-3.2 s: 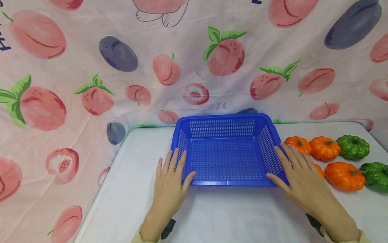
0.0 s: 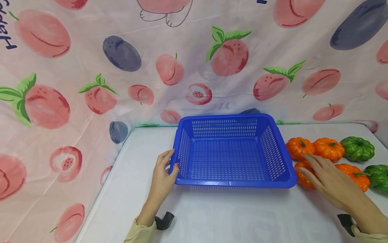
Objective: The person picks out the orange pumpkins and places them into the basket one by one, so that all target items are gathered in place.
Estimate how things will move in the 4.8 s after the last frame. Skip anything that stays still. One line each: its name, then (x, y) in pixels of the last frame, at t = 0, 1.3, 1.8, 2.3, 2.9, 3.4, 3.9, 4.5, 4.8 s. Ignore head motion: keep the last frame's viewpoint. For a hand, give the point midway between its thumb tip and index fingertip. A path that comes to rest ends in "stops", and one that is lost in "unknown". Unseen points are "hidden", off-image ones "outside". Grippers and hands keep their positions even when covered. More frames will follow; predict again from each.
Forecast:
small orange pumpkin: (306, 175) (311, 172) (311, 171) (311, 168) (312, 164) (314, 161) (316, 158) (306, 154) (302, 154)
right hand: (300, 163) (302, 171) (301, 170) (302, 167) (303, 165) (303, 161) (301, 160) (292, 156) (287, 155)

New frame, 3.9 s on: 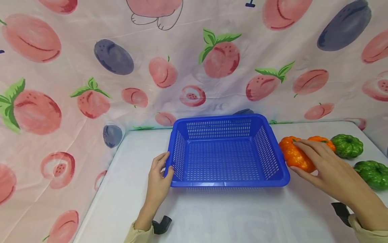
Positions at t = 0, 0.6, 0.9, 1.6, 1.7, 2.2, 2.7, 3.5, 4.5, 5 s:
small orange pumpkin: (299, 157) (291, 154) (286, 153) (272, 152) (271, 153) (265, 153) (261, 154) (257, 155) (253, 158) (251, 161)
right hand: (294, 158) (285, 155) (279, 154) (267, 154) (265, 154) (258, 153) (256, 154) (251, 156) (247, 160) (246, 162)

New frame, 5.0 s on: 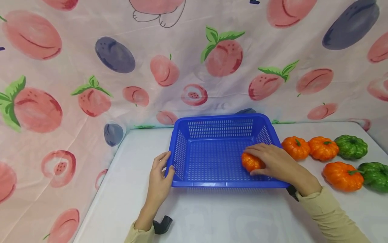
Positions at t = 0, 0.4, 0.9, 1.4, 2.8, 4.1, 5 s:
right hand: (248, 162) (248, 163) (248, 161) (250, 157) (274, 154) (298, 157) (315, 166)

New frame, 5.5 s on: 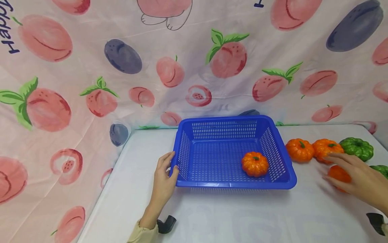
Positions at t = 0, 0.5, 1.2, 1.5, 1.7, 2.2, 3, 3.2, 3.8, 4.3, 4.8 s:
small orange pumpkin: (342, 178) (342, 178) (343, 177) (344, 177) (345, 177) (340, 174) (330, 167) (327, 164) (317, 158) (310, 155) (300, 149)
right hand: (326, 172) (330, 176) (334, 180) (336, 180) (336, 181) (330, 178) (318, 170) (313, 168) (306, 161) (299, 157) (290, 153)

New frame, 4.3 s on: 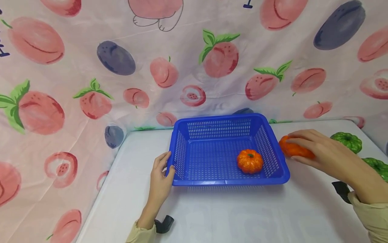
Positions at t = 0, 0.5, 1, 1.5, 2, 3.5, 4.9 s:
small orange pumpkin: (299, 150) (290, 145) (282, 142) (271, 140) (262, 137) (245, 134) (241, 139)
right hand: (291, 153) (282, 149) (273, 146) (263, 144) (254, 142) (238, 138) (233, 141)

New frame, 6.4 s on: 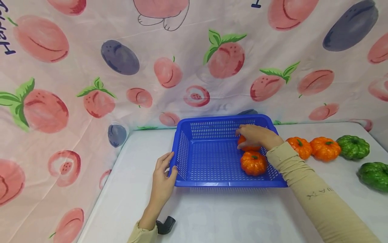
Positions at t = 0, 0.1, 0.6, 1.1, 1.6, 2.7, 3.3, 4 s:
right hand: (238, 141) (238, 141) (238, 141) (242, 137) (250, 135) (269, 138) (280, 140) (288, 141)

